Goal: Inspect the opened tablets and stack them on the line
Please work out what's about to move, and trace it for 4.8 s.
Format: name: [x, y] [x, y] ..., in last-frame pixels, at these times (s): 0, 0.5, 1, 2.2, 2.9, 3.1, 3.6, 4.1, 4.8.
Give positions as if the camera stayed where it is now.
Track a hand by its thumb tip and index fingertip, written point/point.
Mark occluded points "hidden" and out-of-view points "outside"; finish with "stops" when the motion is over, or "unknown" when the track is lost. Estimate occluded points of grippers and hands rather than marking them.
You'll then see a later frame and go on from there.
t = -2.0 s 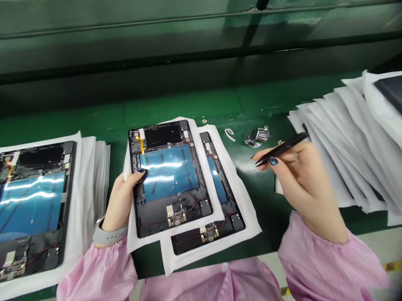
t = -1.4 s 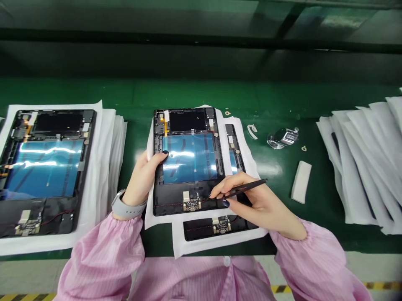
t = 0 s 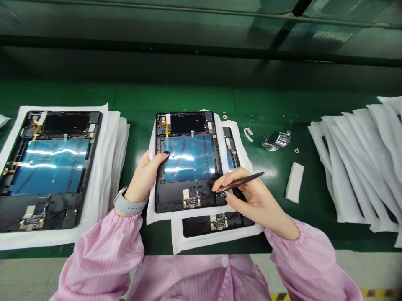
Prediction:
black tweezers: [240, 182] [239, 182] [240, 183] [240, 184] [241, 190] [241, 187] [241, 186] [241, 189] [246, 193]
right hand: [227, 191]/[224, 188] [227, 193]/[223, 189] [227, 192]/[223, 189] [226, 194]/[222, 191] [224, 196]/[219, 195] [224, 194]/[220, 193] [225, 194]/[221, 191] [224, 195]/[220, 193] [224, 195]/[220, 199]

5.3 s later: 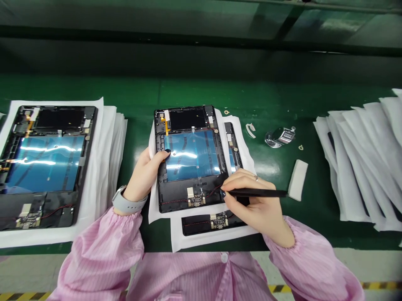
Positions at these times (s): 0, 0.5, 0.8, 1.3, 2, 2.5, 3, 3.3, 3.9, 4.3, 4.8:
black tweezers: [252, 192] [248, 184] [248, 184] [247, 185] [242, 186] [247, 186] [247, 187] [248, 186] [262, 176] [249, 178] [246, 178]
right hand: [224, 191]/[222, 196] [226, 188]/[223, 190] [226, 188]/[224, 190] [226, 188]/[223, 190] [224, 188]/[219, 192] [224, 189]/[220, 192] [224, 189]/[219, 193] [223, 189]/[220, 192] [230, 181]/[231, 182] [222, 181]/[224, 190] [222, 180]/[224, 189]

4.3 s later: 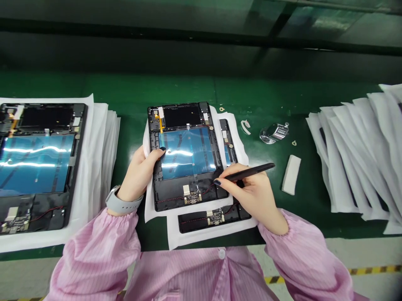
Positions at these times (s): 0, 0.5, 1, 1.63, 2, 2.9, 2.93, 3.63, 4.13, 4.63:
black tweezers: [244, 174] [241, 174] [243, 174] [243, 174] [244, 175] [247, 183] [250, 181] [249, 175] [250, 170] [248, 171]
right hand: [217, 178]/[220, 186] [217, 177]/[220, 185] [219, 179]/[221, 186] [220, 179]/[221, 186] [220, 178]/[221, 187] [216, 180]/[219, 191] [217, 180]/[220, 188] [231, 174]/[230, 170] [230, 172]/[236, 170] [229, 172]/[235, 171]

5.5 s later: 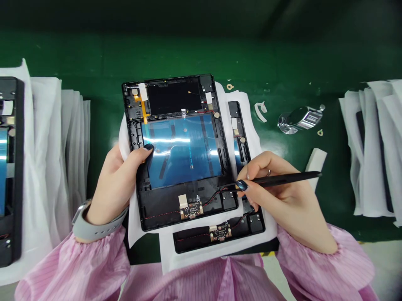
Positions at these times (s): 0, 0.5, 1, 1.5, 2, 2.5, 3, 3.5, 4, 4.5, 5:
opened tablet with blue film on white foam sleeve: [180, 150] [179, 150] [179, 150] [179, 150] [177, 151] [174, 150] [175, 150] [176, 150] [177, 149] [178, 154] [167, 174]
black tweezers: [273, 180] [272, 180] [272, 180] [272, 180] [276, 182] [277, 182] [275, 181] [278, 194] [277, 189] [305, 174] hidden
left hand: [151, 147]/[152, 145] [152, 147]/[152, 145] [151, 147]/[152, 145] [151, 147]/[152, 144] [154, 146]/[152, 142] [156, 148]/[153, 143] [155, 148]/[153, 141] [153, 149]/[143, 154] [153, 147]/[151, 144] [138, 150]/[139, 133] [88, 170]/[116, 144]
right hand: [239, 180]/[250, 183] [240, 180]/[251, 183] [238, 180]/[251, 183] [238, 180]/[251, 183] [241, 183]/[253, 187] [242, 184]/[255, 188] [241, 181]/[253, 188] [239, 191]/[254, 196] [241, 191]/[254, 193] [294, 166]/[276, 156] unknown

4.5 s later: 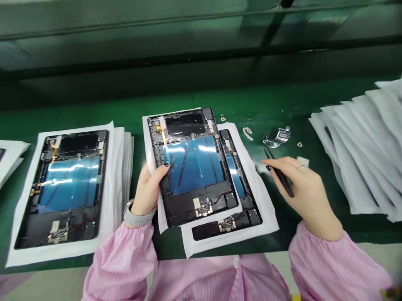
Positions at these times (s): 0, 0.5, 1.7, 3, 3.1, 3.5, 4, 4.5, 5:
opened tablet with blue film on white foam sleeve: [192, 164] [189, 169] [182, 166] [178, 161] [179, 161] [189, 170] [201, 178] [208, 179] [214, 182]
black tweezers: [279, 173] hidden [266, 164] [266, 164] [266, 164] hidden hidden hidden hidden
left hand: [170, 161]/[168, 153] [156, 168]/[160, 158] [145, 163]/[162, 162] [142, 161]/[153, 160] [141, 160]/[153, 160] [145, 163]/[158, 167] [153, 167]/[174, 166] [160, 169]/[178, 167] [163, 171]/[179, 170]
right hand: [272, 169]/[258, 163] [260, 165]/[236, 158] [232, 206]/[225, 192] [228, 200]/[226, 187] [228, 202]/[226, 185] [255, 154]/[241, 141] [245, 172]/[233, 159] [239, 168]/[227, 161] [244, 170]/[232, 161]

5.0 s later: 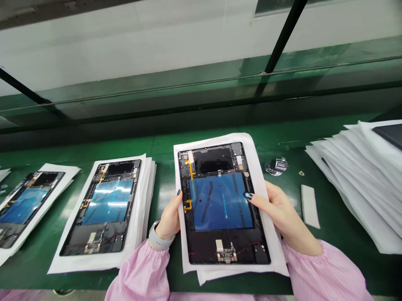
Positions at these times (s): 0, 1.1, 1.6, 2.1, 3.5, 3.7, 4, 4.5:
right hand: [245, 191]/[236, 185] [252, 195]/[241, 175] [252, 192]/[242, 175] [256, 195]/[245, 178] [252, 190]/[244, 177] [248, 187]/[244, 175] [249, 186]/[242, 175] [254, 183]/[249, 172]

